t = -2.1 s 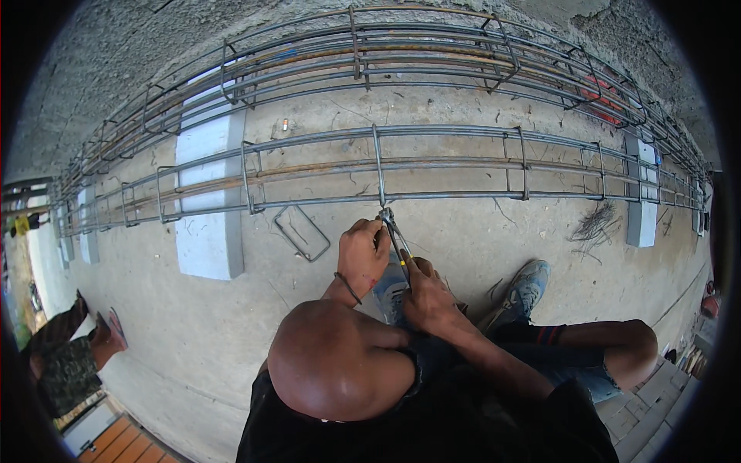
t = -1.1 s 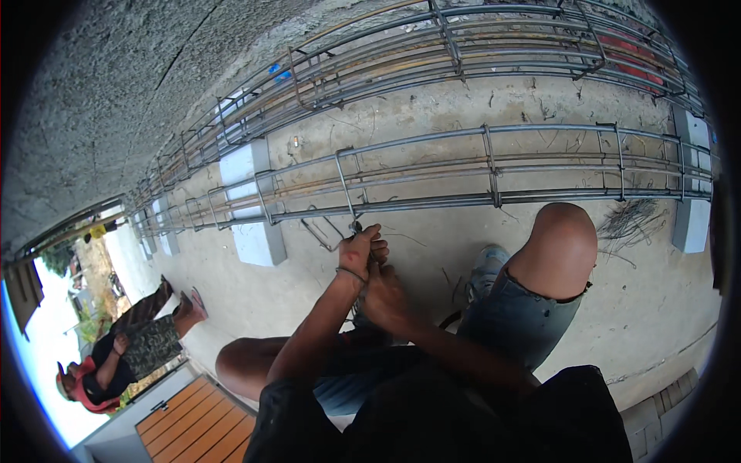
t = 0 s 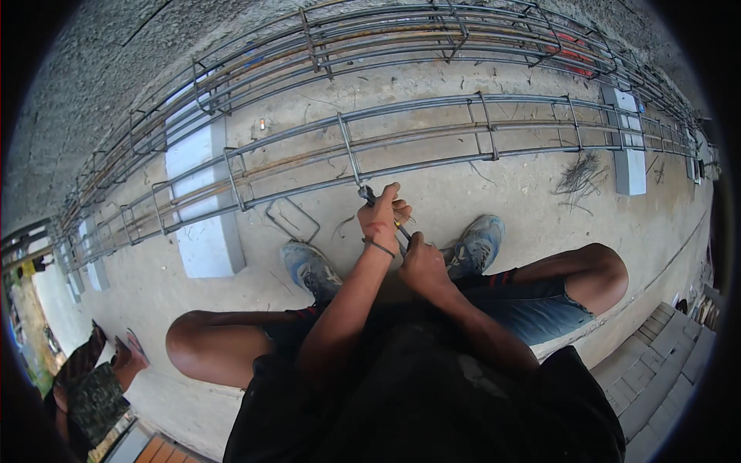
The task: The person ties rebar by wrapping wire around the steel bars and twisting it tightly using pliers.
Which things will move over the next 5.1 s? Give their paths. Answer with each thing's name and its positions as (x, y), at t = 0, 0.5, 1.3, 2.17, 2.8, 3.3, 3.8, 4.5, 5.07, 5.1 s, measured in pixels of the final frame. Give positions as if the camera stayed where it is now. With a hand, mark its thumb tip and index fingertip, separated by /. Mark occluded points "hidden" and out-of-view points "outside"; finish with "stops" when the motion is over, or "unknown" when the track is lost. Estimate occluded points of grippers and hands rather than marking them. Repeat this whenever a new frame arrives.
end-cutting pliers with dark handles and yellow bands: (391, 221) (397, 238) (398, 224) (398, 218) (415, 190) (408, 215) (393, 220) (405, 224) (405, 215) (404, 216)
left hand: (394, 184)/(396, 197) (382, 186)/(385, 207) (393, 187)/(393, 205) (393, 182)/(400, 199) (413, 169)/(421, 170) (401, 187)/(407, 200) (396, 202)/(404, 209) (407, 189)/(405, 206) (403, 182)/(407, 196) (402, 182)/(404, 202)
right hand: (404, 258)/(413, 249) (400, 253)/(396, 263) (416, 253)/(430, 238) (419, 249)/(428, 235) (450, 203)/(448, 183) (438, 241)/(447, 221) (405, 253)/(416, 262) (415, 254)/(419, 260) (424, 244)/(437, 236) (420, 248)/(436, 239)

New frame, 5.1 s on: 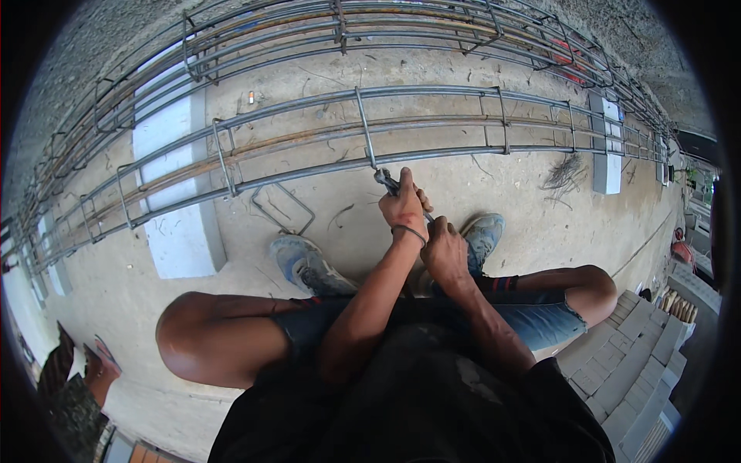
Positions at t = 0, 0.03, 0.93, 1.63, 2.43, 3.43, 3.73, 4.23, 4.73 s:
end-cutting pliers with dark handles and yellow bands: (411, 206) (410, 207) (419, 199) (436, 191) (446, 212) (414, 215) (428, 220) stops
thin steel tie wire: (376, 169) (375, 170) (378, 176) (384, 171) (418, 172) (403, 169) (415, 180) (409, 184) (405, 161)
left hand: (410, 171)/(413, 187) (408, 172)/(411, 192) (419, 162)/(421, 171) (423, 167)/(428, 167) (422, 182)/(417, 181) (408, 165)/(410, 167) (414, 164)/(417, 166) (397, 183)/(412, 171) (395, 159)/(391, 157)
right hand: (426, 235)/(438, 227) (422, 239)/(437, 230) (439, 218)/(444, 214) (471, 206)/(471, 194) (451, 245)/(443, 229) (432, 224)/(423, 209) (423, 188)/(417, 205) (409, 180)/(409, 191) (420, 157)/(422, 150)

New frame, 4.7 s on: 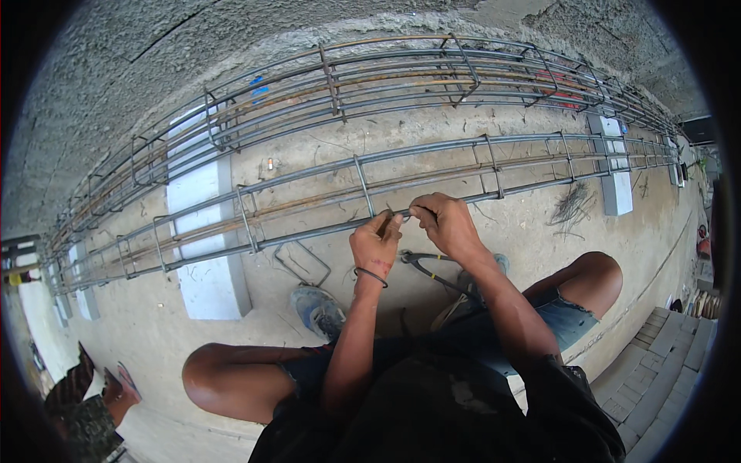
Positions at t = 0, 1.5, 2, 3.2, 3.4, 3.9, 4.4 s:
thin steel tie wire: (404, 216) (365, 183) (363, 197) (378, 189) (368, 193) (376, 188) (377, 190)
left hand: (395, 215)/(393, 214) (359, 187)/(358, 181) (371, 207)/(369, 203) (377, 190)/(376, 191) (371, 187)/(374, 185) (362, 187)/(370, 183) (365, 186)/(373, 184)
right hand: (416, 211)/(417, 206) (370, 178)/(371, 181) (368, 193)/(371, 185) (373, 186)/(375, 191) (378, 181)/(385, 180) (370, 181)/(392, 198) (406, 198)/(409, 190)

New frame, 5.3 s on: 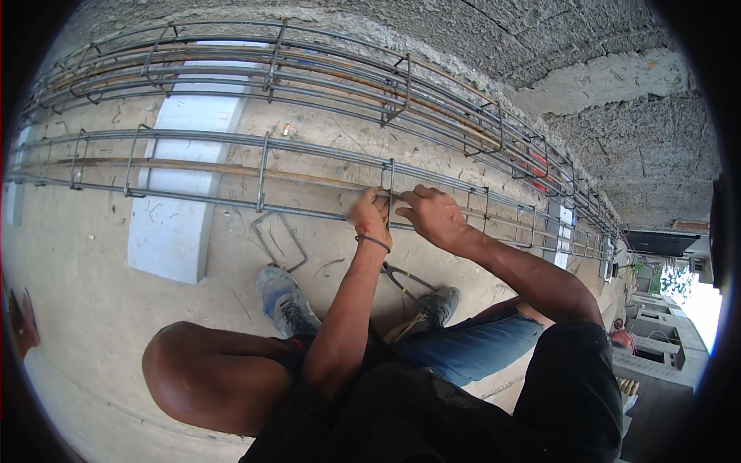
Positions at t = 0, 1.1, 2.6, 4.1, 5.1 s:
end-cutting pliers with dark handles and yellow bands: (408, 284) (448, 276) (419, 202) (440, 201) (441, 203)
left hand: (372, 188)/(382, 186) (374, 184)/(384, 184) (367, 197)/(376, 196) (439, 175)/(447, 188) (437, 175)/(438, 191)
right hand: (407, 221)/(408, 205) (450, 291)/(428, 281) (444, 210)/(433, 199) (480, 208)/(473, 181) (488, 212)/(485, 196)

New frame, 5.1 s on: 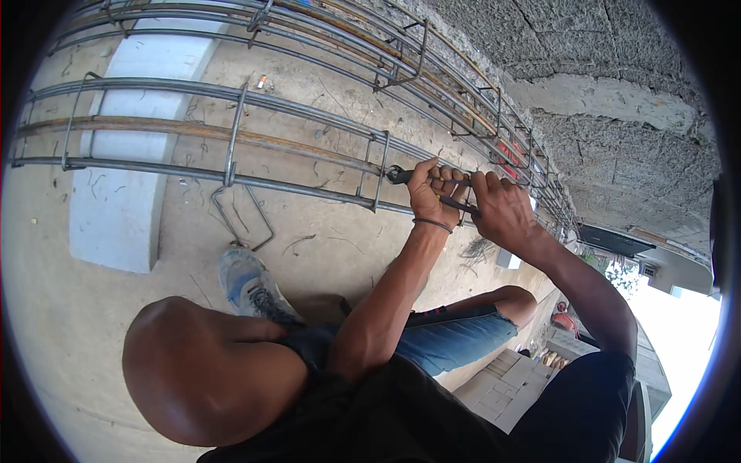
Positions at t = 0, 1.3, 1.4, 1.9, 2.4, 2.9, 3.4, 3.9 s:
end-cutting pliers with dark handles and yellow bands: (435, 188) (433, 177) (433, 187) (427, 208) (429, 199) (436, 177) (422, 211) (431, 201)
left hand: (433, 156)/(432, 174) (426, 155)/(433, 168) (430, 162)/(433, 175) (432, 186)/(424, 205) (429, 165)/(426, 184) (428, 151)/(433, 153) (408, 183)/(409, 200) (443, 177)/(438, 189)
right hand: (482, 204)/(482, 187) (473, 192)/(478, 174) (469, 217)/(477, 190) (451, 252)/(452, 247) (482, 231)/(479, 214) (479, 179)/(479, 169) (452, 254)/(450, 244) (452, 257)/(465, 221)

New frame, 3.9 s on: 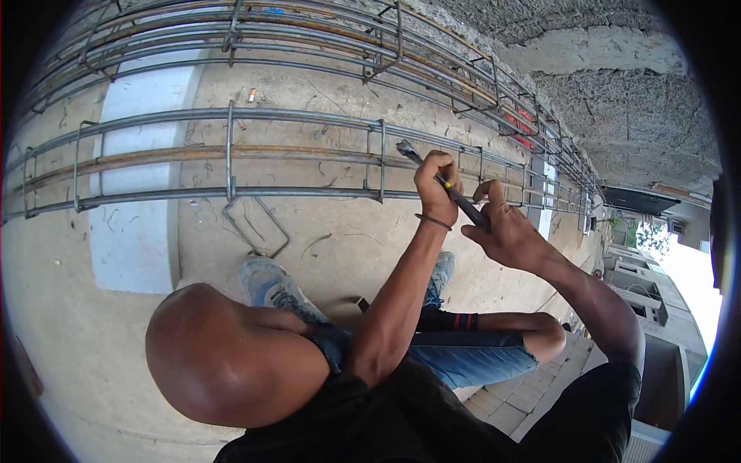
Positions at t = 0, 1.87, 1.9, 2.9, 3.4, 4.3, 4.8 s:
end-cutting pliers with dark handles and yellow bands: (443, 183) (388, 234) stops
thin steel tie wire: hidden (520, 185) (510, 177) (377, 125) (373, 105) (365, 116) (383, 131)
left hand: (448, 156)/(444, 169) (395, 110)/(387, 101) (374, 95)/(365, 86) (363, 109)/(361, 102) (367, 123)/(353, 87) (360, 109)/(353, 112) (405, 144)/(400, 129)
right hand: (470, 237)/(478, 197) (536, 205)/(532, 203) (525, 191)/(519, 189) (396, 149)/(390, 150) (367, 93)/(371, 91) (377, 123)/(382, 123) (380, 129)/(395, 129)

